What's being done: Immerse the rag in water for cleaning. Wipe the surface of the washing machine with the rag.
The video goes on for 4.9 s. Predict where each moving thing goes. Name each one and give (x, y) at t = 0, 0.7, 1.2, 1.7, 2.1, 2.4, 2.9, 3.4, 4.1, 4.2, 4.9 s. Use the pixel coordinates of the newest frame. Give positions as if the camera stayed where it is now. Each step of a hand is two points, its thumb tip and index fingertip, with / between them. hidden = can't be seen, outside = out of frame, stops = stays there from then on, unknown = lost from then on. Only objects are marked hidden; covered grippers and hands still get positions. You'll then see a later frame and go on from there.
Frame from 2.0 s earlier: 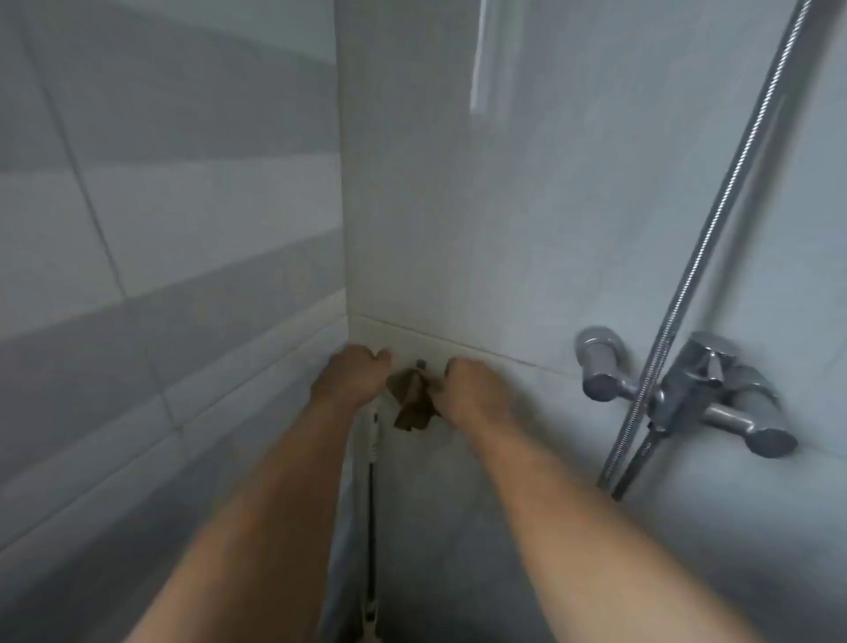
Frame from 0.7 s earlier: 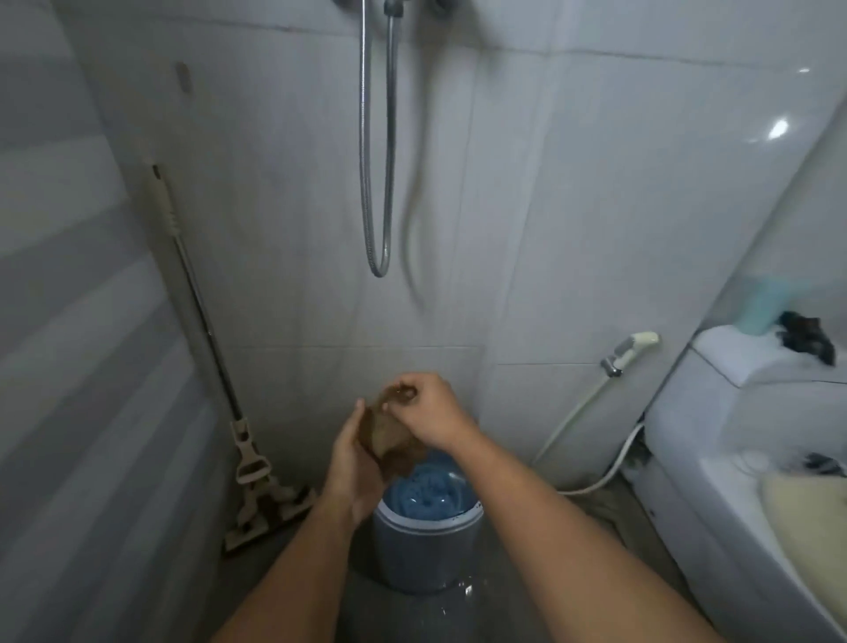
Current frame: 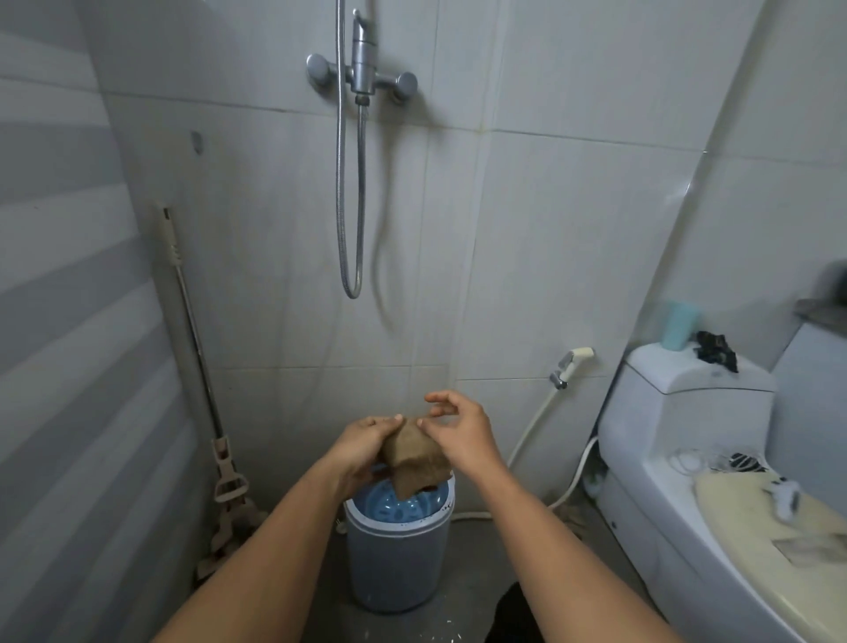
brown rag: (414, 459) (432, 448) (425, 460) (426, 453) (430, 458) (429, 436) (405, 447) (370, 504) (353, 439) (353, 445) (350, 431)
left hand: (406, 418)/(406, 426) (410, 456)/(415, 425) (407, 455)/(423, 438) (415, 437)/(413, 429) (426, 438)/(412, 418) (416, 429)/(422, 432) (402, 424)/(413, 433) (354, 472)/(363, 489) (342, 483)/(345, 496) (342, 485)/(346, 495) (342, 490)/(347, 486)
right hand: (416, 418)/(424, 400) (448, 436)/(454, 416) (440, 457)/(427, 450) (432, 432)/(417, 445) (432, 436)/(419, 441) (423, 435)/(424, 415) (410, 436)/(411, 421) (373, 494)/(366, 502) (354, 442)/(356, 437) (356, 447)/(355, 440) (350, 436)/(348, 432)

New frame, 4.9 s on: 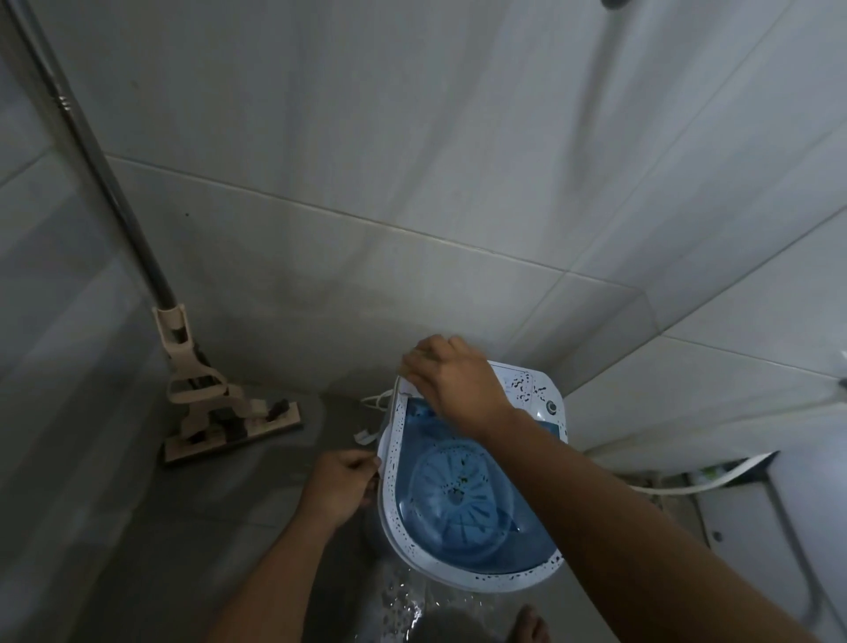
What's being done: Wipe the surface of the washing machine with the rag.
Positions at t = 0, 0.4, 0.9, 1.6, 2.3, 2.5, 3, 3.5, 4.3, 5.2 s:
brown rag: (412, 362) (434, 355) (408, 384) (404, 391) (465, 342) (466, 341) (461, 364) (421, 358) (456, 357) (434, 398)
left hand: (378, 463)/(388, 463) (379, 465)/(389, 466) (378, 464)/(388, 464) (378, 463)/(388, 464) (378, 465)/(388, 467) (378, 464)/(390, 466) (379, 466)/(389, 466) (397, 362)/(420, 361) (366, 449)/(373, 454) (377, 454)/(388, 450)
right hand: (410, 375)/(408, 362) (435, 364)/(435, 353) (423, 404)/(408, 380) (418, 413)/(404, 389) (472, 324)/(462, 321) (471, 326)/(459, 322) (462, 340)/(452, 329) (415, 357)/(415, 330) (451, 360)/(450, 342) (441, 416)/(436, 386)

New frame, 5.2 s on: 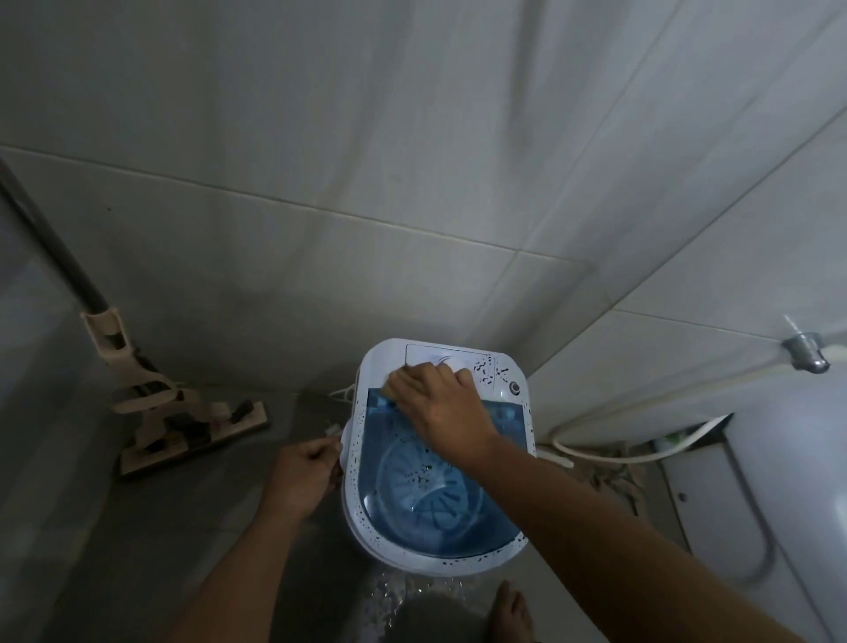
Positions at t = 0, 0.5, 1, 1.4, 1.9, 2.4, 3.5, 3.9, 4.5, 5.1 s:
brown rag: (394, 387) (416, 349) (373, 331) (384, 341) (413, 352) (415, 364) (388, 331) (360, 360) (378, 376) (374, 360)
right hand: (402, 404)/(396, 375) (417, 367)/(421, 342) (385, 349)/(371, 329) (394, 353)/(383, 335) (423, 364)/(413, 350) (414, 369)/(410, 354) (383, 332)/(385, 321) (370, 375)/(357, 361) (383, 399)/(370, 379) (388, 389)/(375, 361)

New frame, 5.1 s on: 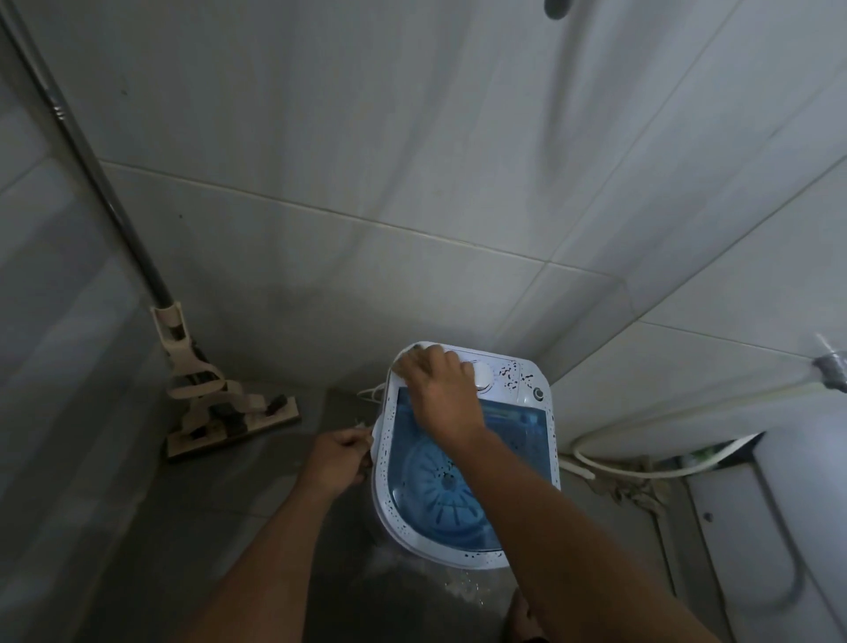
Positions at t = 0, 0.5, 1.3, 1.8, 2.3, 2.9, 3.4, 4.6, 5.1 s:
brown rag: (405, 361) (415, 340) (408, 354) (414, 344) (415, 342) (369, 389) (386, 388) (526, 376) (523, 382)
right hand: (417, 389)/(406, 362) (427, 368)/(415, 341) (408, 389)/(400, 362) (425, 373)/(411, 344) (429, 365)/(406, 342) (380, 392)/(365, 379) (395, 400)/(383, 377) (524, 391)/(516, 372) (519, 394)/(514, 375)

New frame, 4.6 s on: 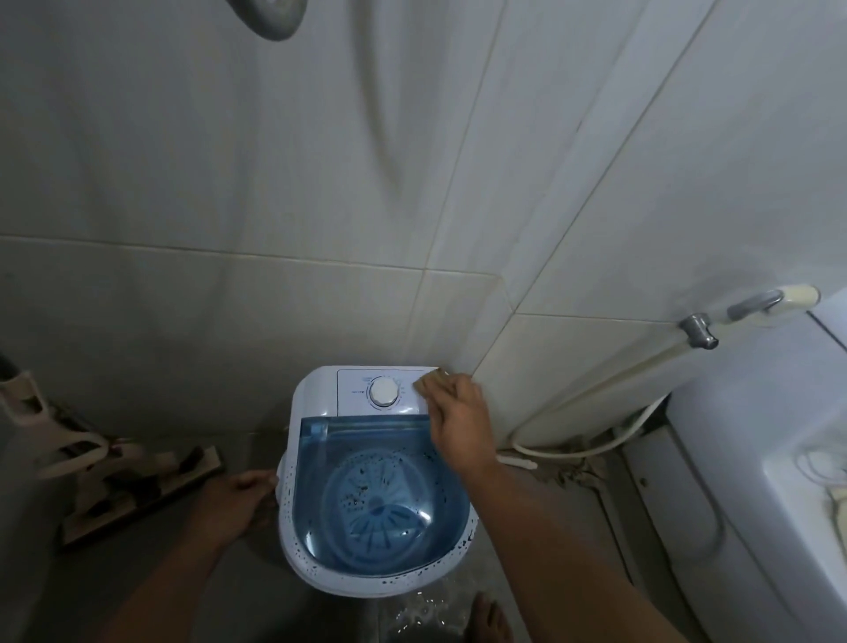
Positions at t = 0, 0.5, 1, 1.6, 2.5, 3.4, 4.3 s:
brown rag: (431, 383) (429, 390) (433, 372) (434, 366) (386, 412) (280, 425) (460, 373)
right hand: (430, 399)/(421, 381) (426, 402)/(419, 385) (435, 380)/(434, 364) (437, 376)/(433, 360) (389, 441)/(372, 418) (294, 435)/(277, 421) (463, 379)/(462, 369)

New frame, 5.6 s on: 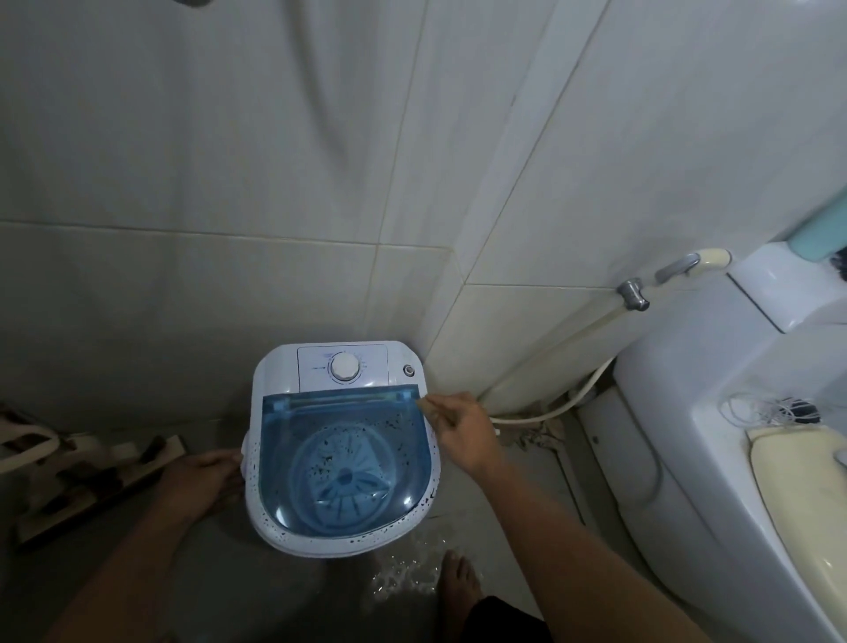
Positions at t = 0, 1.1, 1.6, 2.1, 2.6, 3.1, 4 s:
brown rag: (433, 407) (429, 498) (434, 474) (383, 532) (353, 543) (414, 515) (374, 565)
right hand: (427, 409)/(423, 399) (428, 513)/(430, 481) (430, 491)/(439, 463) (377, 553)/(372, 524) (341, 568)/(332, 539) (409, 533)/(407, 506) (369, 590)/(362, 555)

